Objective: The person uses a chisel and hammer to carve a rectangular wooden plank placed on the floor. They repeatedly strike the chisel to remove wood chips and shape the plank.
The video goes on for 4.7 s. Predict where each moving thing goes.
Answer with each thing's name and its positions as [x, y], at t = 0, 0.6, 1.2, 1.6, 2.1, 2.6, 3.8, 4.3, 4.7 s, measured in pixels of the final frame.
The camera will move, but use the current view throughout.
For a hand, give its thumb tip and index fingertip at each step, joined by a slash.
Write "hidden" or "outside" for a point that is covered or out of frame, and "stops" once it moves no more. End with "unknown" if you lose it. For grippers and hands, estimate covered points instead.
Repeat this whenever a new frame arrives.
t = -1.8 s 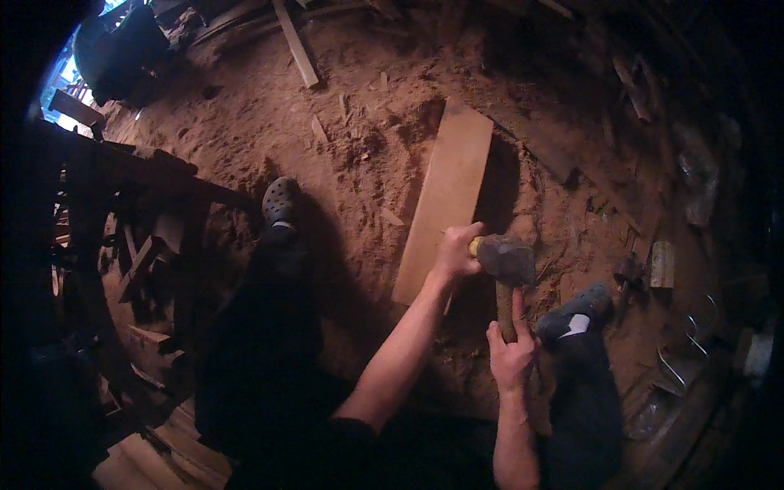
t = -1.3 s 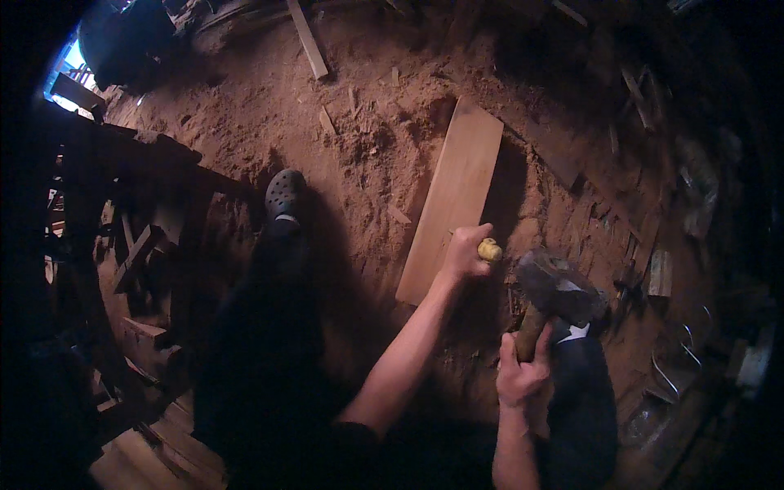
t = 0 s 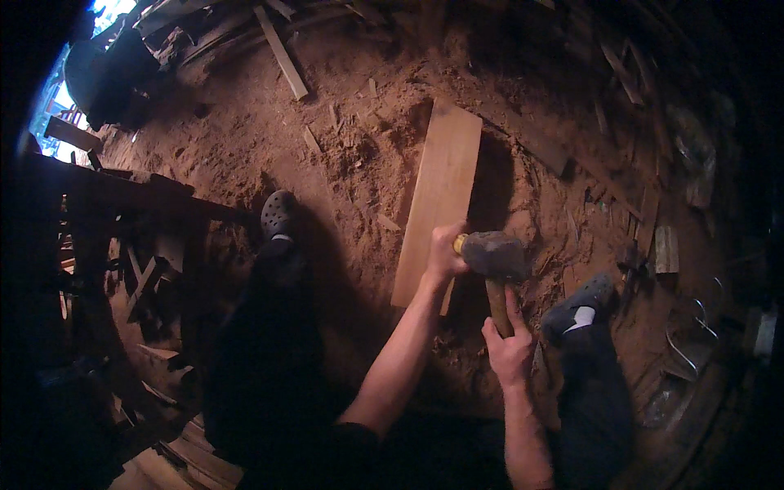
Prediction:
yellow-handled chisel: [459, 244] [459, 245] [465, 244] [454, 231] [495, 279] [484, 258] [473, 246] [479, 247] [479, 251]
heavy hammer with wooden handle: [495, 287] [491, 288] [514, 316] [531, 341] [533, 342] [530, 337] [508, 291] [554, 300] [517, 296]
left hand: [477, 249]/[464, 241] [479, 247]/[464, 241] [476, 245]/[467, 236] [472, 242]/[464, 235] [501, 286]/[490, 271] [493, 266]/[482, 253] [494, 250]/[474, 245] [493, 252]/[479, 244] [495, 257]/[480, 247]
right hand: [494, 326]/[514, 295] [490, 325]/[506, 296] [497, 352]/[523, 312] [510, 370]/[543, 335] [511, 366]/[547, 335] [507, 363]/[541, 333] [501, 331]/[519, 292] [510, 333]/[539, 303] [507, 333]/[526, 304]

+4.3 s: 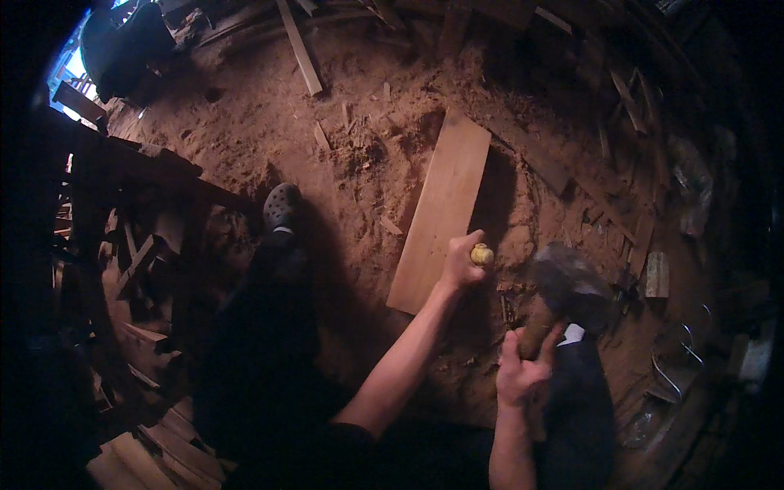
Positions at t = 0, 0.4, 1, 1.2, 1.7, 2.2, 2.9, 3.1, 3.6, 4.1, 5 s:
yellow-handled chisel: [478, 254] [478, 258] [476, 260] [471, 259] [470, 256] [471, 256] [472, 260] [471, 260] [466, 266] [454, 232] [466, 275]
heavy hammer with wooden handle: [549, 310] [513, 304] [520, 308] [521, 309] [503, 298] [519, 316] [508, 320] [511, 335] [521, 344] [523, 349] [525, 343]
left hand: [491, 259]/[478, 251] [493, 264]/[479, 253] [490, 265]/[479, 254] [487, 265]/[475, 252] [487, 265]/[476, 249] [493, 263]/[475, 251] [487, 266]/[471, 255] [479, 266]/[472, 254] [476, 266]/[472, 258] [495, 249]/[468, 234] [476, 281]/[464, 270]
right hand: [504, 339]/[533, 312] [501, 338]/[521, 311] [501, 340]/[525, 307] [504, 344]/[526, 311] [497, 342]/[517, 306] [500, 343]/[518, 312] [493, 354]/[518, 317] [490, 366]/[522, 330] [497, 372]/[530, 340] stops

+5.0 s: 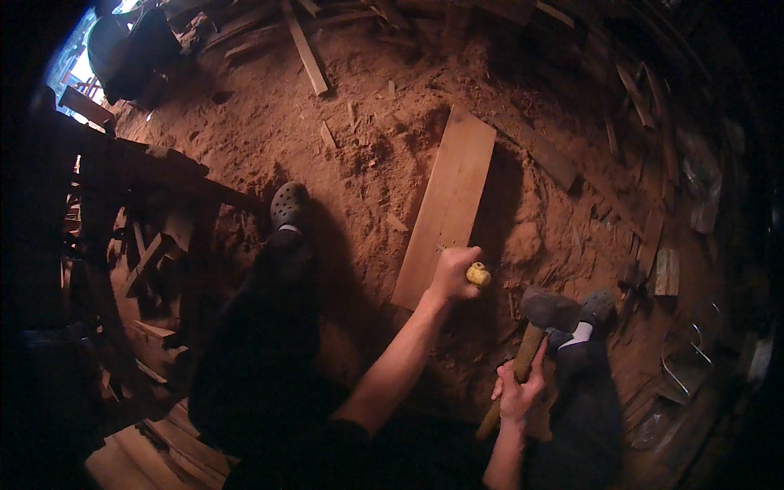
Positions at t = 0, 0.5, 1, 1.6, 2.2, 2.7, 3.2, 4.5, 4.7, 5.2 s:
yellow-handled chisel: [473, 272] [473, 262] [474, 262] [477, 261] [474, 262] [474, 259] [471, 256] [477, 250] [479, 254] [479, 258]
heavy hammer with wooden handle: [532, 341] [503, 317] [506, 313] [512, 312] [513, 315] [533, 318] [501, 303] [530, 335] [531, 332] [540, 336]
left hand: [484, 278]/[471, 266] [485, 271]/[471, 260] [483, 269]/[471, 258] [483, 271]/[473, 257] [483, 266]/[470, 255] [482, 268]/[471, 255] [482, 266]/[469, 254] [485, 254]/[478, 239] [494, 267]/[482, 244] [503, 263]/[480, 253]
right hand: [504, 367]/[539, 337] [486, 346]/[516, 316] [491, 343]/[527, 312] [496, 348]/[529, 320] [489, 343]/[515, 318] [498, 345]/[524, 320] [488, 339]/[516, 311] [504, 364]/[541, 332] [506, 362]/[543, 329] [515, 360]/[552, 331]

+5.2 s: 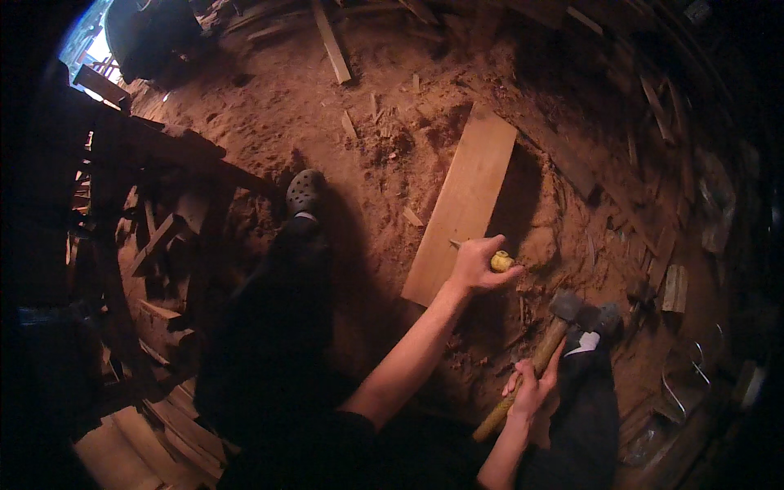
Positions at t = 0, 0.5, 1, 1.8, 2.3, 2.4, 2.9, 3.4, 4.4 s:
yellow-handled chisel: [496, 260] [485, 269] [496, 267] [491, 271] [496, 280] [496, 282] [499, 288] [499, 281] [496, 281]
heavy hammer with wooden handle: [550, 343] [545, 340] [544, 347] [543, 342] [523, 333] [520, 333] [531, 335] [521, 330] [519, 332]
left hand: [519, 267]/[497, 254] [502, 273]/[491, 260] [502, 264]/[493, 253] [501, 284]/[496, 264] [502, 291]/[494, 273] [503, 293]/[496, 274] stops
right hand: [523, 365]/[562, 338] [520, 362]/[557, 335] [521, 363]/[556, 339] [517, 366]/[553, 338] [496, 362]/[530, 335] [494, 361]/[527, 334] [503, 361]/[537, 335] [501, 364]/[530, 340] [501, 360]/[533, 331]

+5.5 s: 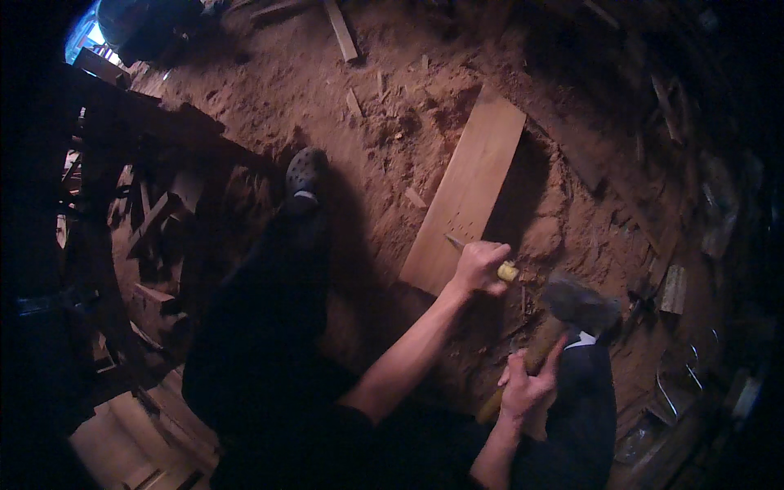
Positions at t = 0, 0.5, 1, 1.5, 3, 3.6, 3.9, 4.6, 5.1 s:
yellow-handled chisel: [501, 268] [496, 256] [460, 229] [508, 265] [509, 264] [506, 261] [506, 260] [509, 260] [505, 255]
heavy hammer with wooden handle: [551, 332] [530, 312] [556, 332] [564, 339] [536, 312] [531, 309] [531, 308] [544, 320] [543, 310]
left hand: [512, 281]/[499, 257] [506, 271]/[494, 251] [489, 239]/[477, 226] [524, 270]/[510, 259] [525, 275]/[512, 259] [517, 274]/[515, 260] [517, 270]/[518, 258] [515, 269]/[514, 255] [509, 266]/[509, 252]
right hand: [515, 355]/[554, 326] [506, 346]/[541, 313] [521, 361]/[563, 333] [526, 368]/[571, 339] [517, 347]/[550, 316] [512, 345]/[543, 309] [513, 343]/[544, 306] [513, 350]/[549, 321] [519, 347]/[554, 314]

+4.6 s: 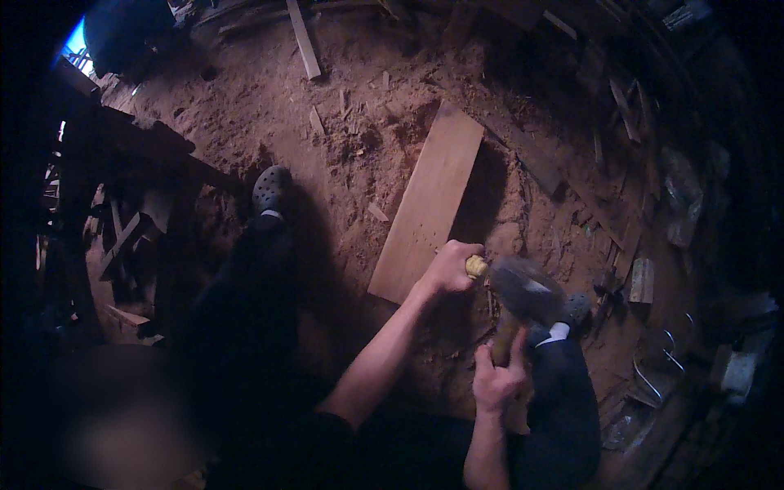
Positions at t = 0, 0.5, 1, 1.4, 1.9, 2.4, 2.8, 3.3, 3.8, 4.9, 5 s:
yellow-handled chisel: [472, 265] [467, 260] [471, 262] [475, 269] [459, 216] [451, 228] [457, 227] [455, 229] [455, 232] [463, 233] [463, 233]
heavy hammer with wooden handle: [511, 318] [509, 309] [505, 309] [514, 344] [500, 346] [501, 333] [508, 291] [489, 275] [486, 269] [500, 272] [509, 278]
left hand: [478, 273]/[477, 260] [473, 271]/[472, 258] [478, 276]/[475, 263] [480, 274]/[476, 259] [471, 221]/[462, 213] [465, 233]/[454, 229] [465, 233]/[459, 226] [470, 239]/[461, 226] stops
right hand: [484, 349]/[516, 319] [490, 346]/[520, 312] [485, 345]/[515, 315] [491, 368]/[503, 346] [484, 365]/[495, 350] [471, 360]/[509, 333] [488, 325]/[521, 293] [476, 312]/[501, 275] [483, 306]/[509, 272] [485, 310]/[511, 275] [487, 309]/[517, 274]

